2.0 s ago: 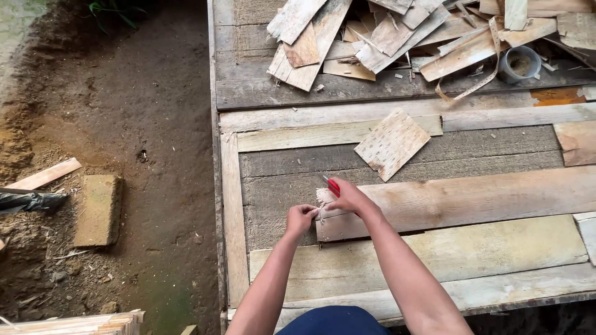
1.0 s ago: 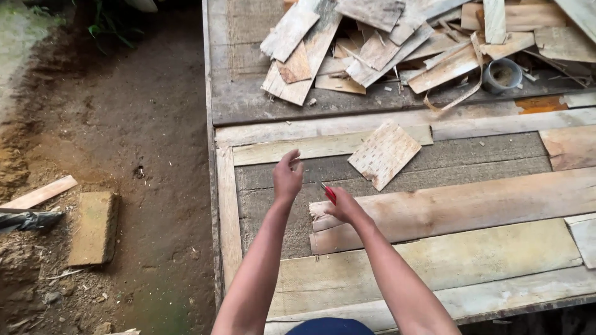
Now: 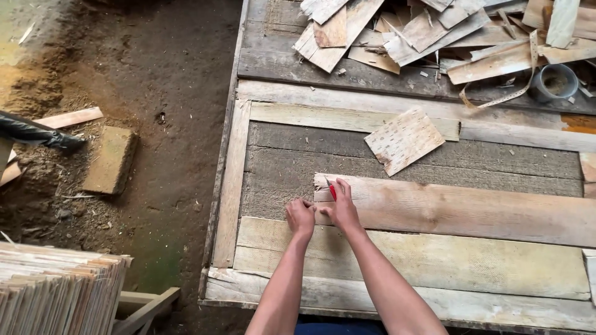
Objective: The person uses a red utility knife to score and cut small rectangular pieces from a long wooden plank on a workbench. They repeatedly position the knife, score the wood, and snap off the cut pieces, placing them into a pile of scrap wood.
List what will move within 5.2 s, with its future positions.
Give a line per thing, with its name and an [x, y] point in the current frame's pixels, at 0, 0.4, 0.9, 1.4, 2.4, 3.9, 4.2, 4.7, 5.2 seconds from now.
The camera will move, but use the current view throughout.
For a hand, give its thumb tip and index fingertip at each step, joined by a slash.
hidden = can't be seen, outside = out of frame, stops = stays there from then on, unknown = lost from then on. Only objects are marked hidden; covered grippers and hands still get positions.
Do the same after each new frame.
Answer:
red utility knife: [332, 191] [334, 191] [335, 192] [335, 192] [320, 188] [313, 189] [382, 162] [420, 173] [413, 169]
left hand: [316, 209]/[314, 208] [314, 208]/[314, 208] [316, 215]/[312, 213] [304, 208]/[311, 207] [299, 221]/[296, 216] [313, 137]/[317, 140] [364, 99]/[359, 65] [316, 196]/[314, 195] [315, 232]/[311, 225]
right hand: [320, 211]/[330, 183] [320, 211]/[331, 183] [320, 212]/[331, 184] [322, 212]/[332, 183] [316, 197]/[318, 190] [316, 195]/[320, 191] [370, 164]/[372, 160] [403, 161]/[431, 165] [401, 159]/[413, 163]

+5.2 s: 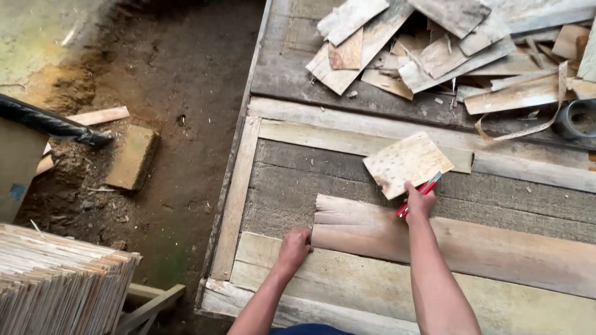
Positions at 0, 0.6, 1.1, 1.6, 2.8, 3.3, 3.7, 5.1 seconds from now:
red utility knife: [418, 195] [380, 222] [334, 234] [330, 228] [339, 209] [334, 197] [333, 193] [328, 198]
short speckled wood veneer piece: [407, 165] [339, 219] [283, 221] [279, 214] stops
left hand: [312, 250]/[308, 243] [308, 183]/[305, 177] [254, 219]/[248, 213] [246, 222]/[245, 213] [301, 251]/[317, 204] [303, 247]/[316, 201] [302, 247]/[316, 201] [301, 242]/[313, 199]
right hand: [406, 184]/[419, 189] [360, 220]/[365, 214] [317, 229]/[322, 220] [316, 225]/[320, 217] [324, 219]/[332, 203] [322, 216]/[330, 198] [325, 214]/[332, 198] [314, 217]/[321, 196]

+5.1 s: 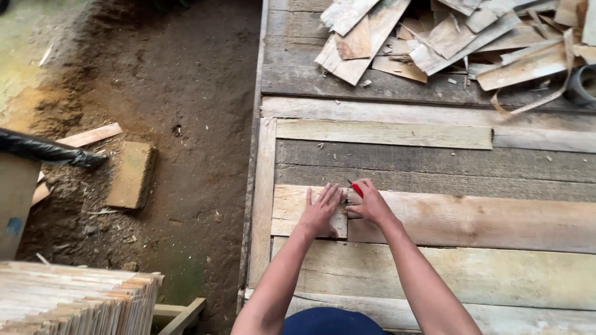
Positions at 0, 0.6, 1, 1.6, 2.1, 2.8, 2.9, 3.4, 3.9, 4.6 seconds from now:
red utility knife: [358, 190] [352, 191] [352, 193] [361, 197] [381, 225] [433, 259] [448, 261] [524, 254] [528, 176] [532, 166]
left hand: [337, 237]/[343, 193] [329, 235]/[329, 192] [325, 236]/[323, 193] [321, 238]/[316, 199] [321, 242]/[321, 218] [333, 237]/[338, 209] [360, 238]/[364, 212] [412, 231]/[393, 210] [432, 180]/[424, 162] [433, 155]/[432, 133]
right hand: [346, 211]/[350, 188] [344, 215]/[344, 188] [344, 215]/[344, 190] [350, 212]/[353, 196] [371, 231]/[374, 224] [431, 264]/[430, 260] [448, 266]/[447, 262] [530, 252]/[525, 251] [537, 184]/[539, 168] [473, 52]/[468, 58]

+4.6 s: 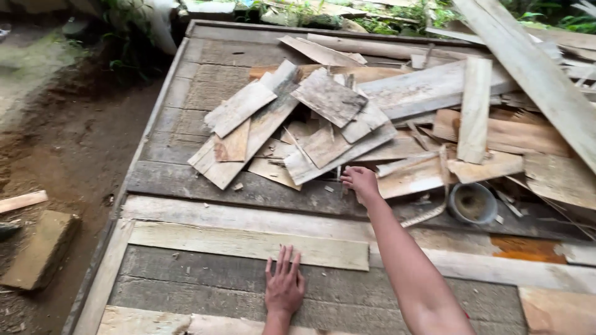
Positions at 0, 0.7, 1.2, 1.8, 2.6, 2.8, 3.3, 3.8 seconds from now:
red utility knife: [421, 293] [425, 281] [425, 281] [425, 281] [420, 278] [415, 283] [423, 230] [390, 203]
pale wood scrap with an orange knot: hidden [389, 137] [402, 153] stops
left hand: [303, 275]/[300, 251] [302, 273]/[299, 249] [302, 302]/[300, 277] outside/[306, 327] [344, 303]/[336, 275] [359, 281]/[355, 256] [374, 268]/[376, 245] [368, 266]/[370, 245]
right hand: [347, 166]/[346, 170] [396, 147]/[401, 146] outside outside [429, 303]/[436, 280] [436, 306]/[436, 294] [445, 245]/[442, 238] outside/[595, 205]

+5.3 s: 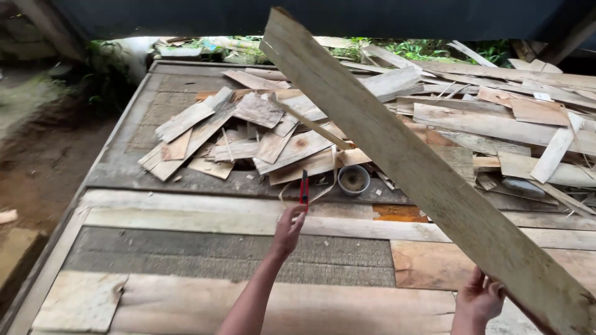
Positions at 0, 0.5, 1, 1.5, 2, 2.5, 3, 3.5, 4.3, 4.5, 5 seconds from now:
long pale yellowish veneer plank: [414, 172] [360, 237] [302, 304] [244, 284] [214, 279] [220, 261] [239, 259] [208, 254] [212, 254] [215, 251] [217, 252]
left hand: [303, 213]/[307, 208] [223, 269]/[246, 254] [254, 287]/[245, 282] [205, 286]/[192, 286] [187, 291]/[177, 291] [199, 280]/[187, 284] [202, 277]/[198, 278] [197, 275]/[188, 280] [255, 264]/[251, 231] [258, 278]/[259, 233] [260, 274]/[259, 232]

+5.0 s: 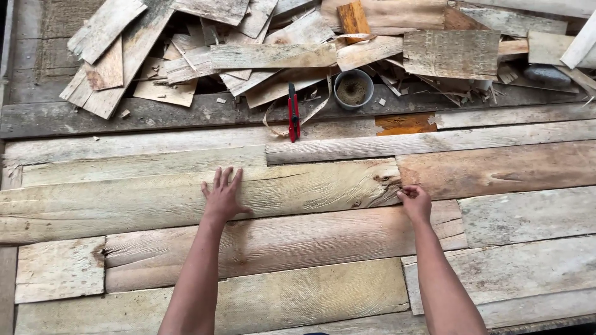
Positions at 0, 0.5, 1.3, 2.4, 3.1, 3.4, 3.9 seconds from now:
red utility knife: [293, 114] [293, 114] [293, 114] [208, 198] [209, 198] [199, 190] [93, 198]
long pale yellowish veneer plank: [197, 198] [211, 198] stops
left hand: [252, 215]/[241, 170] [262, 199]/[242, 173] [220, 198]/[212, 177] [203, 211]/[214, 185] [34, 214]/[31, 192] [12, 213]/[11, 191] [6, 212]/[6, 193]
right hand: [397, 194]/[403, 187] [327, 193]/[332, 171] [300, 143]/[310, 134] [201, 207]/[207, 197] [212, 213]/[208, 193] [193, 205]/[199, 191] [76, 213]/[89, 206]

